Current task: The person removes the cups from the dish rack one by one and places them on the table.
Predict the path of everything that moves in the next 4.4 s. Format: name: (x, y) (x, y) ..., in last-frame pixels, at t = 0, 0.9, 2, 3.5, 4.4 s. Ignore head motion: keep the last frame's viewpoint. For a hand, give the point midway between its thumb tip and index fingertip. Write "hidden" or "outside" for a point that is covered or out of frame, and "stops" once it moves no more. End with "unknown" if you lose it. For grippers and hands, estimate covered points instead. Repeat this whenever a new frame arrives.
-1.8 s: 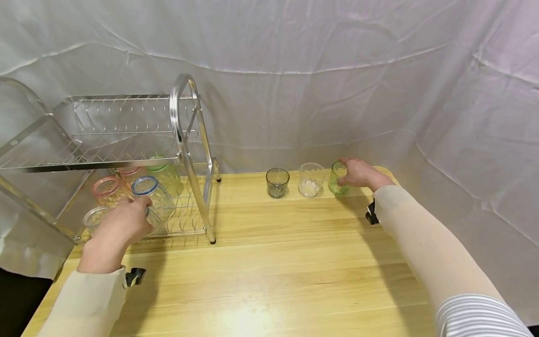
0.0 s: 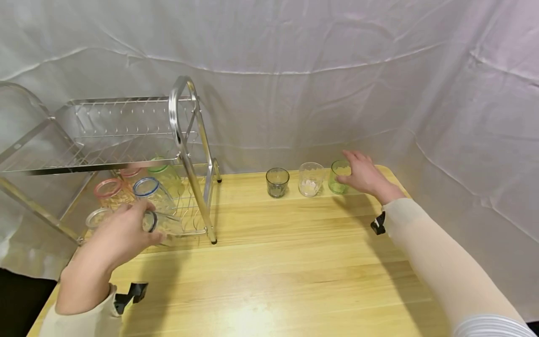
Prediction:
small grey-blue glass: (163, 224) (210, 233) (262, 220) (292, 208) (341, 203)
left hand: (162, 222) (210, 229) (259, 222) (203, 232) (207, 210)
right hand: (341, 164) (322, 174) (278, 208) (300, 203) (344, 196)

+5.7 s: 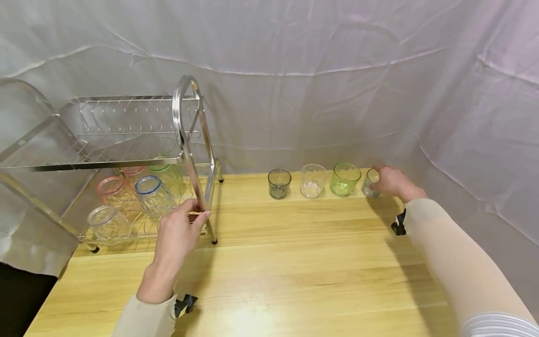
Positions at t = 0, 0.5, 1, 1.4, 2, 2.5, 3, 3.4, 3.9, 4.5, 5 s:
blue-based glass: (156, 197) (156, 197) (156, 197) (156, 197) (156, 197) (161, 196) (163, 195) (163, 195) (163, 195) (164, 200) (164, 214)
left hand: (209, 210) (209, 211) (209, 211) (208, 211) (175, 192) (165, 183) (166, 187) (164, 189) (163, 189) (163, 194) (159, 208)

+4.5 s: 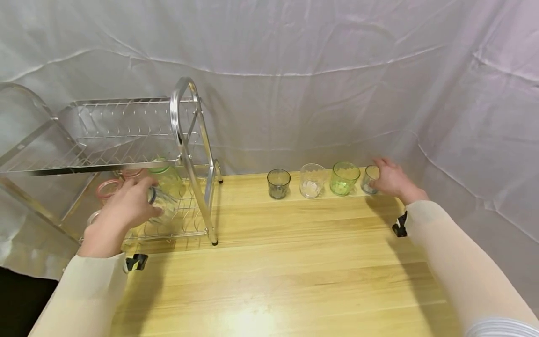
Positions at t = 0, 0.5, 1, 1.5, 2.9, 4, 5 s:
blue-based glass: (163, 202) (164, 216) (180, 240) (226, 245) (272, 224) (287, 205) (281, 212)
left hand: (162, 196) (159, 209) (181, 230) (225, 240) (269, 224) (203, 215) (208, 211)
right hand: (373, 170) (368, 168) (347, 178) (326, 190) (283, 218) (287, 197) (277, 205)

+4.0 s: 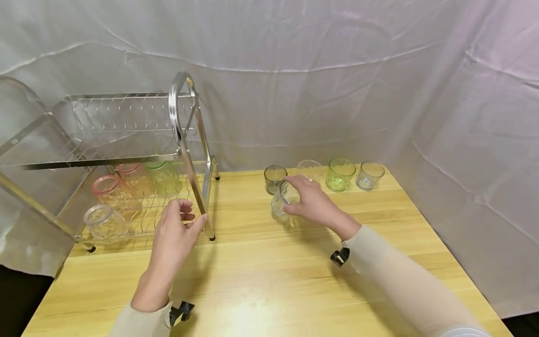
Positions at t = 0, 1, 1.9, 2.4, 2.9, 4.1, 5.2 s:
left hand: (201, 211) (206, 207) (206, 208) (204, 207) (172, 184) (162, 160) (163, 169)
right hand: (285, 193) (274, 201) stops

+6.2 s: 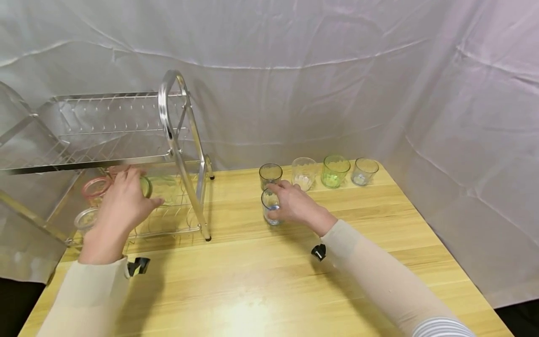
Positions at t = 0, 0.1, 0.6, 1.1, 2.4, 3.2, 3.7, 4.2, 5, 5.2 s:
tall green glass: (161, 188) (160, 192) (155, 227) (219, 230) (260, 226) (276, 218) (302, 212) (318, 208) (315, 205) (314, 205)
left hand: (155, 186) (153, 191) (152, 224) (216, 229) (257, 229) (237, 226) (194, 205) (201, 201) stops
right hand: (269, 199) (269, 199) (275, 193) (284, 188) (272, 218) (288, 213) (308, 204) (320, 200) (312, 197) (311, 197)

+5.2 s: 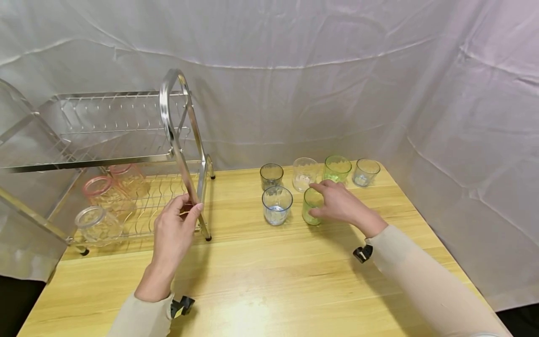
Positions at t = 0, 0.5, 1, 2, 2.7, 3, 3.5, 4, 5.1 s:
clear textured glass: (99, 226) (99, 226) (99, 226) (99, 226) (99, 226) (99, 226) (110, 225) hidden (154, 233)
left hand: (200, 202) (201, 202) (201, 202) (201, 202) (137, 197) (110, 207) (108, 213) unknown

